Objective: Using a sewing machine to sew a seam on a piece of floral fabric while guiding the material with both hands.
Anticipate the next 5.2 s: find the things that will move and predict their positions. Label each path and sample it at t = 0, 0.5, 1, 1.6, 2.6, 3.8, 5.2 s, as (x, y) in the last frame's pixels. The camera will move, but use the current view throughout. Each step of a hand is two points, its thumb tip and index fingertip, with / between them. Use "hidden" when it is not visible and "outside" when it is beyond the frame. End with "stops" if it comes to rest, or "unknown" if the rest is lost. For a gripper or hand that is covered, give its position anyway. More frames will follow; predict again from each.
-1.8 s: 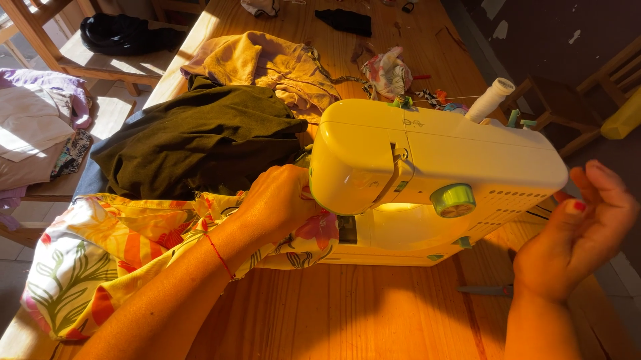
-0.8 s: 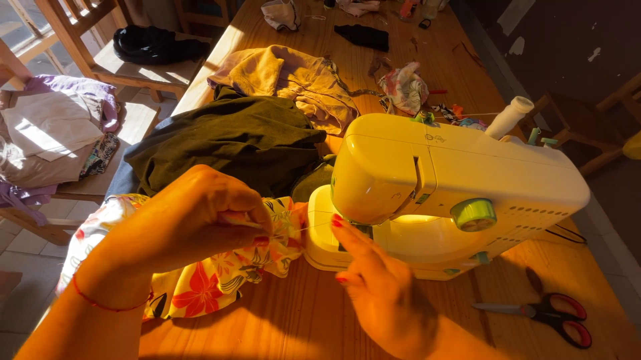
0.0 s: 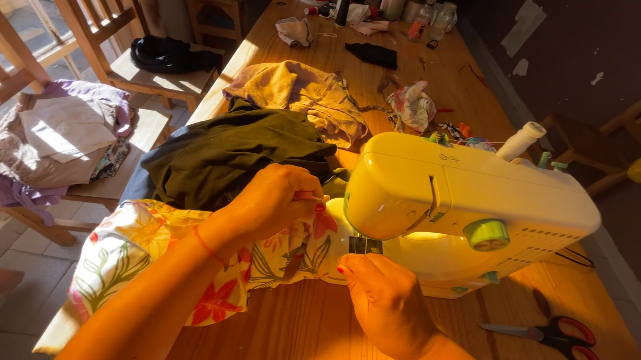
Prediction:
yellow floral fabric: (235, 265) (215, 264) (246, 278) (219, 280) (262, 283) (218, 261) (244, 297)
left hand: (310, 210)/(314, 207) (249, 330)/(267, 311) (263, 271)/(233, 295) (288, 319)/(302, 314) (266, 294)/(255, 287) (263, 309)/(266, 302) (256, 299)/(258, 303)
right hand: (345, 269)/(344, 266) (369, 330)/(334, 316) outside/(335, 335) (345, 315)/(310, 298) (388, 290)/(366, 270) (324, 289)/(312, 286) (371, 287)/(364, 293)

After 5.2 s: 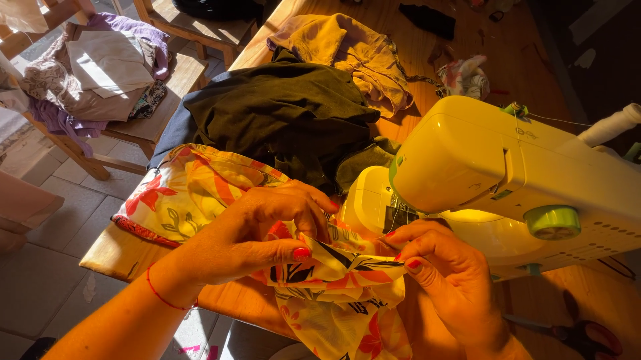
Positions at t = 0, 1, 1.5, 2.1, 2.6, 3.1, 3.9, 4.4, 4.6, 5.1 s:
yellow floral fabric: (285, 245) (274, 209) (284, 219) (280, 217) stops
left hand: (306, 246)/(303, 252) (352, 259)/(353, 260) (353, 270)/(363, 272) (350, 265)/(349, 262) (365, 269)/(360, 269) (356, 268)/(356, 269) (362, 276)/(353, 275) (363, 266)/(366, 267) (365, 267)/(366, 266) (359, 262)/(365, 262)
right hand: (411, 258)/(401, 263) (370, 276)/(367, 250) (374, 271)/(370, 261) (372, 271)/(370, 269) (373, 271)/(372, 271) (373, 267)/(370, 268) (370, 275)/(367, 266) (374, 268)/(366, 265) (374, 271)/(365, 264) (367, 277)/(368, 278)

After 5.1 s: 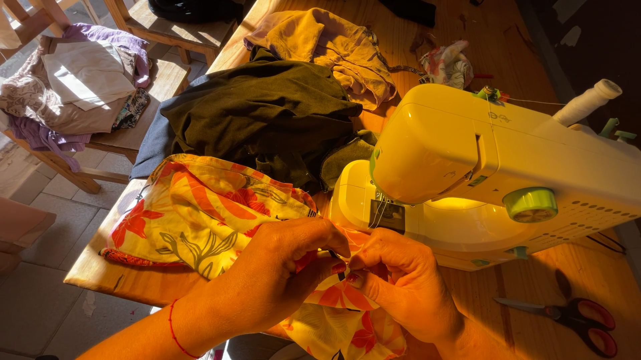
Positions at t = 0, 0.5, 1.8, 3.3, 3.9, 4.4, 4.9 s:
yellow floral fabric: (255, 220) (255, 222) (252, 220) (254, 222) (281, 258) (278, 260) (288, 262)
left hand: (339, 259)/(344, 259) (344, 274)/(360, 271) (332, 245)/(343, 262) (344, 241)/(340, 247) (353, 240)/(379, 235) (366, 207)/(351, 212) (368, 197)/(350, 194)
right hand: (349, 274)/(350, 275) (350, 274)/(346, 279) (360, 273)/(357, 273) (364, 273)/(367, 279) (379, 268)/(380, 271) (388, 256)/(387, 259) (384, 250)/(383, 254)

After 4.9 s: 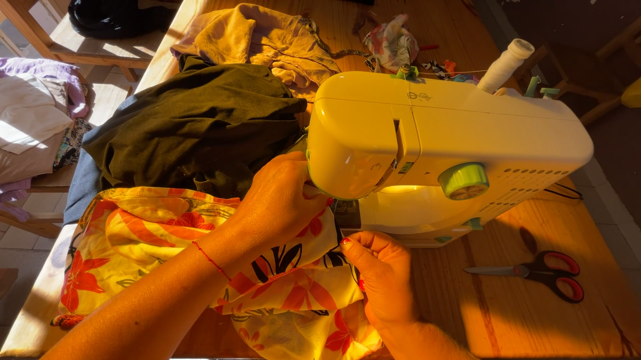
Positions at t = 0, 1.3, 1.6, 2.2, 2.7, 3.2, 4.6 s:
yellow floral fabric: (245, 280) (217, 259) (216, 256) (215, 241) (217, 235) (218, 233) (221, 231)
left hand: (318, 196)/(297, 197) (346, 228)/(320, 220) (342, 227)/(317, 217) (342, 209)/(332, 190) (346, 205)/(333, 182) (347, 203)/(333, 187) (343, 206)/(339, 182)
right hand: (346, 246)/(346, 249) (337, 240)/(332, 236) (350, 247)/(343, 239) (369, 253)/(360, 244) (402, 181)/(401, 157) (389, 183)/(393, 173) (370, 215)/(357, 210)

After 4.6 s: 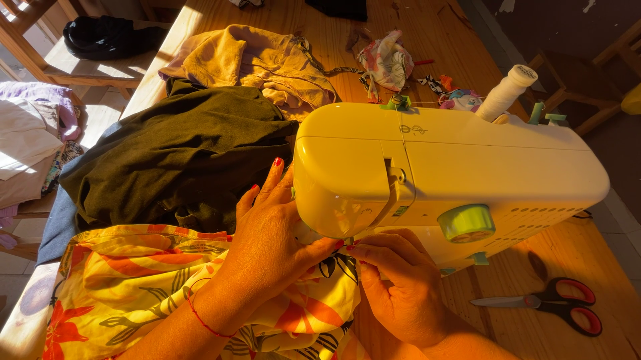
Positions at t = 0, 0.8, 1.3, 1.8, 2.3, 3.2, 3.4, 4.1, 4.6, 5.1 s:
yellow floral fabric: (200, 275) (199, 278) (213, 287) (210, 287) (211, 283) (199, 280) (193, 279) (191, 283) (206, 283) (208, 282)
left hand: (335, 241)/(331, 214) (342, 240)/(328, 201) (337, 314)/(340, 249) (313, 311)/(326, 261) (323, 277)/(334, 242) (318, 271)/(328, 244) (283, 286)/(307, 236) (299, 250)/(303, 240) (332, 285)/(331, 251) (326, 287)/(334, 249)
right hand: (364, 253)/(349, 248) (365, 250)/(347, 239) (354, 253)/(348, 245) (352, 266)/(347, 262) (354, 267)/(352, 266) (356, 270)/(346, 265) (354, 270)/(345, 265) (344, 282)/(333, 263) (351, 272)/(337, 262) (352, 271)/(336, 261)

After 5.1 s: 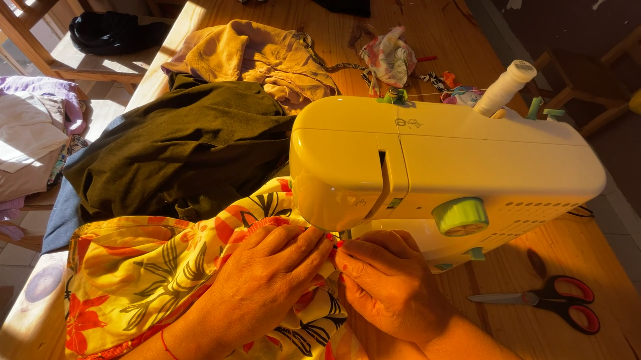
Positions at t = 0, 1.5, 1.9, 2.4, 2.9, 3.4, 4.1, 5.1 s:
yellow floral fabric: (205, 272) (205, 270) (206, 270) (200, 268) (194, 265) (205, 269) (204, 270) (200, 273)
left hand: (322, 280)/(331, 243) (322, 290)/(330, 239) (321, 306)/(326, 237) (316, 302)/(325, 234) (309, 299)/(324, 225) (327, 312)/(335, 235) stops
right hand: (348, 264)/(333, 254) (346, 263)/(335, 257) (342, 265)/(336, 252) (341, 262)/(332, 246) (335, 266)/(328, 244) (341, 270)/(338, 262) (342, 268)/(336, 260) (476, 255)/(467, 260)

